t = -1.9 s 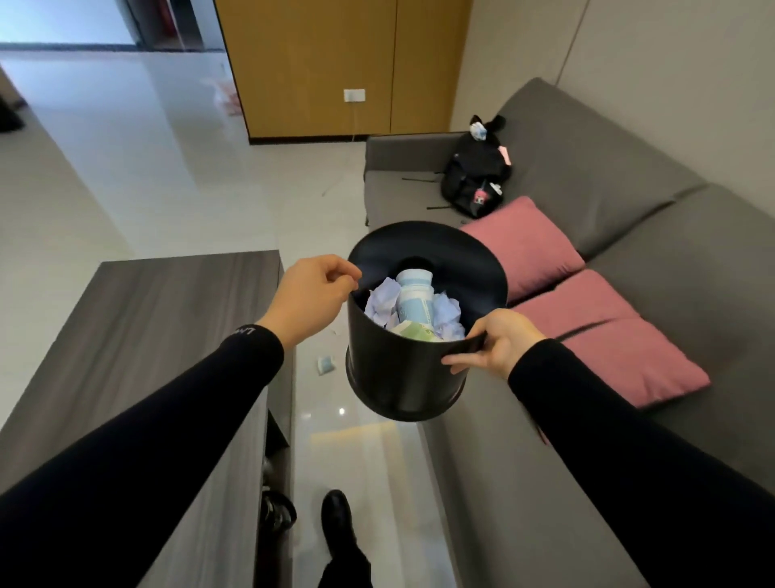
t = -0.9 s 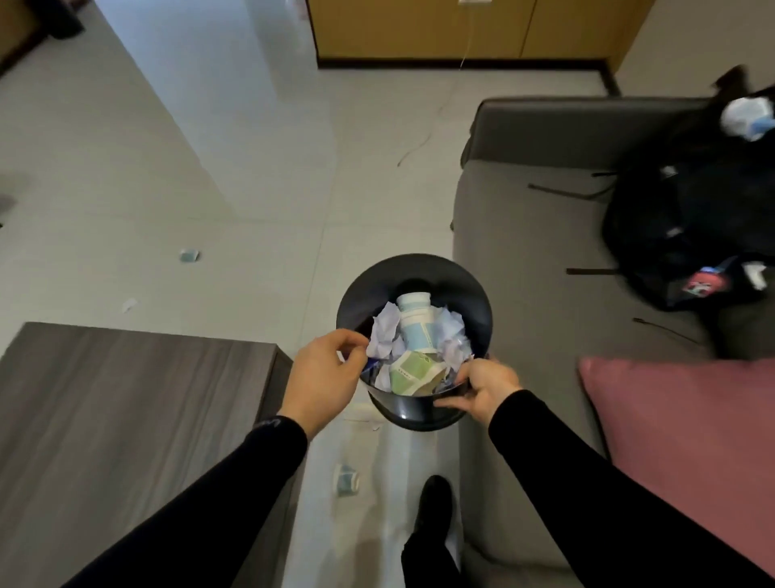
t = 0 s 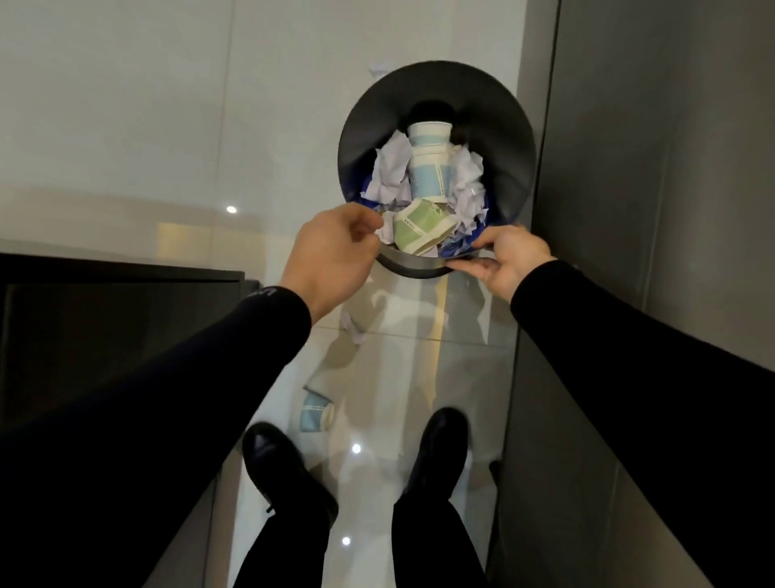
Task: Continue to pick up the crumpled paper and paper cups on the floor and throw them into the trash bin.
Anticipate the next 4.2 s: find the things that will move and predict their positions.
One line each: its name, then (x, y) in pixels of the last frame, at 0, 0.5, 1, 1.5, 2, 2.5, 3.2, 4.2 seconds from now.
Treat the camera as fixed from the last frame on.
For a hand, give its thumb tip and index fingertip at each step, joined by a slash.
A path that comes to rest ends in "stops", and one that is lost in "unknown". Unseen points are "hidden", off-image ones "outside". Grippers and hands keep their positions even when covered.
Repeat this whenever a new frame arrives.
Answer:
black round trash bin: (436, 170) (439, 209) stops
blue and white paper cup: (317, 412) (317, 412) (316, 406) (312, 403) (387, 226) (404, 221) stops
crumpled white paper scrap: (351, 326) (351, 326) (349, 327) (358, 339) (467, 204) hidden hidden hidden
left hand: (371, 235)/(385, 225) (303, 370)/(311, 364) (325, 404)/(305, 406) (294, 401)/(286, 418) (362, 228)/(353, 253) (352, 253)/(337, 232) outside/(328, 4) (382, 90)/(373, 80)
right hand: (472, 256)/(475, 220) (419, 296)/(433, 303) (350, 343)/(364, 330) (363, 347)/(362, 351) (481, 230)/(467, 219) (553, 234)/(542, 215) outside/(405, 1) (470, 52)/(467, 54)

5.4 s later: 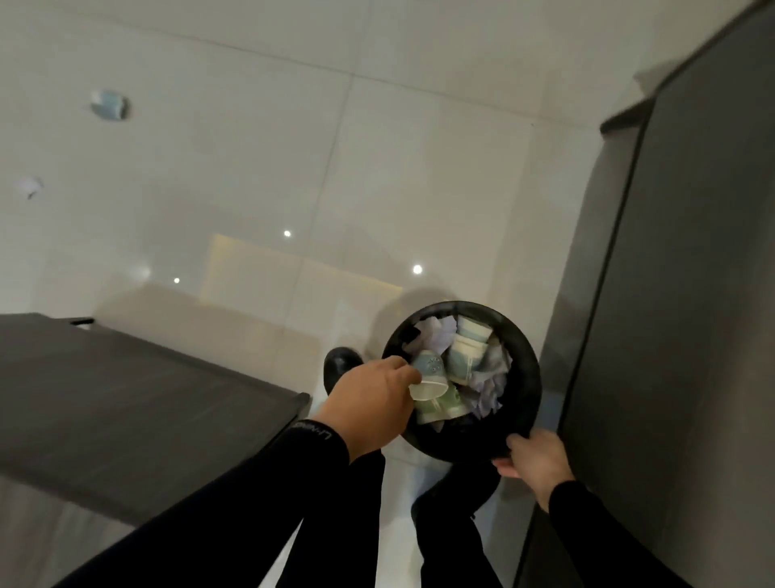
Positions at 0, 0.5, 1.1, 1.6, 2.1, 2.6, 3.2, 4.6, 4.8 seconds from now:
black round trash bin: (461, 382) (342, 177) outside outside outside outside outside stops
blue and white paper cup: (427, 376) (287, 194) outside outside outside outside outside stops
blue and white paper cup: (109, 105) (109, 105) (109, 105) (109, 105) (109, 105) (109, 105) hidden outside outside
crumpled white paper scrap: (30, 187) (30, 187) (30, 187) (30, 187) (30, 187) (30, 187) (30, 187) outside hidden
left hand: (410, 381)/(420, 372) (143, 238)/(176, 225) outside outside outside outside outside/(10, 156) outside outside
right hand: (511, 443)/(502, 438) (376, 217)/(358, 228) outside outside outside outside (11, 81)/(22, 80) outside outside

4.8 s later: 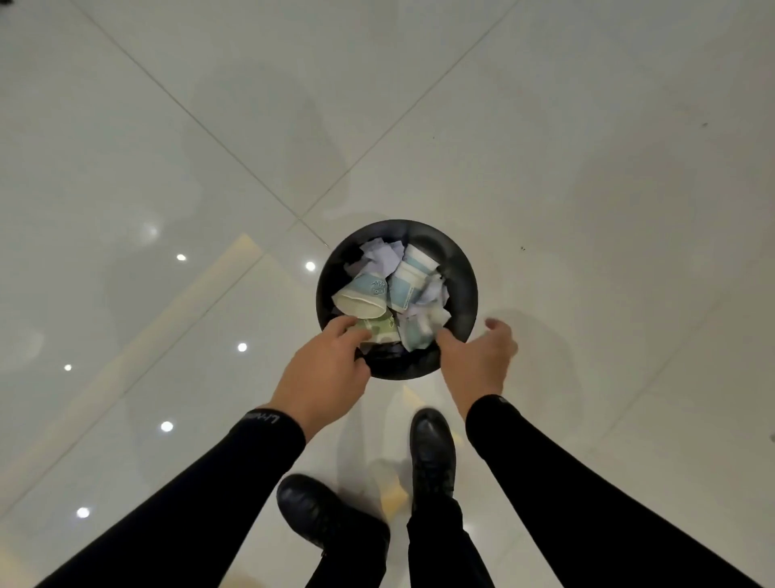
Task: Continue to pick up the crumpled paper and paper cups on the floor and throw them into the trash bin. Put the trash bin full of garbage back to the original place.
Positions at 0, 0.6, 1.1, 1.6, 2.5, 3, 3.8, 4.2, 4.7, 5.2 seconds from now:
black round trash bin: (397, 298) (413, 282) (621, 11) hidden hidden hidden hidden hidden hidden hidden
blue and white paper cup: (362, 295) (368, 288) outside hidden hidden hidden hidden hidden hidden hidden
blue and white paper cup: (423, 325) (444, 335) hidden hidden hidden hidden hidden hidden hidden hidden
left hand: (360, 354)/(370, 327) (302, 343)/(317, 326) unknown
right hand: (436, 332)/(479, 324) (442, 363)/(432, 353) unknown

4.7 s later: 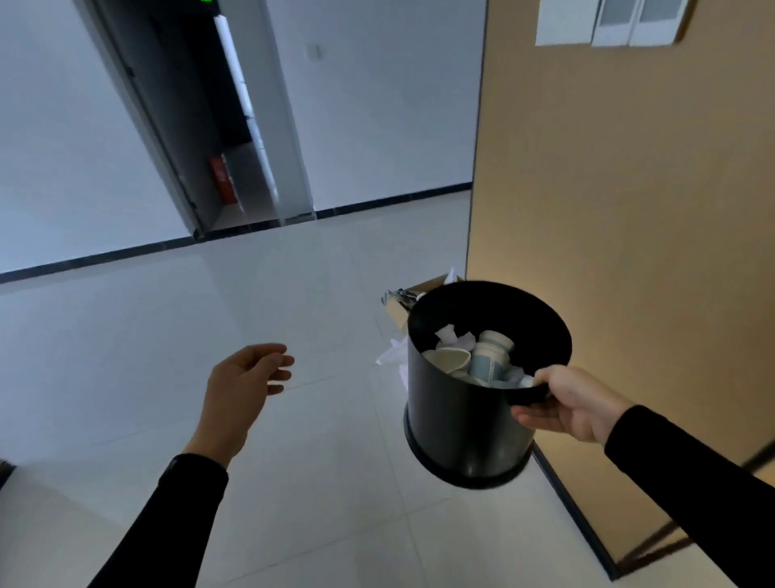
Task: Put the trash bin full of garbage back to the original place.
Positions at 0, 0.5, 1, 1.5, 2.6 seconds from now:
black round trash bin: (482, 382) (468, 306) (528, 336) (541, 422) (547, 501)
blue and white paper cup: (447, 360) (444, 295) (513, 329) (528, 407) (538, 485)
blue and white paper cup: hidden hidden (556, 364) (539, 448) (543, 522)
left hand: (275, 355)/(287, 348) (355, 262)/(364, 259) (484, 272)/(490, 273) (514, 350)/(517, 354) (515, 432)/(517, 438)
right hand: (536, 387)/(527, 397) (495, 317)/(486, 322) (545, 360)/(545, 370) (524, 452)/(527, 445) (524, 523)/(537, 532)

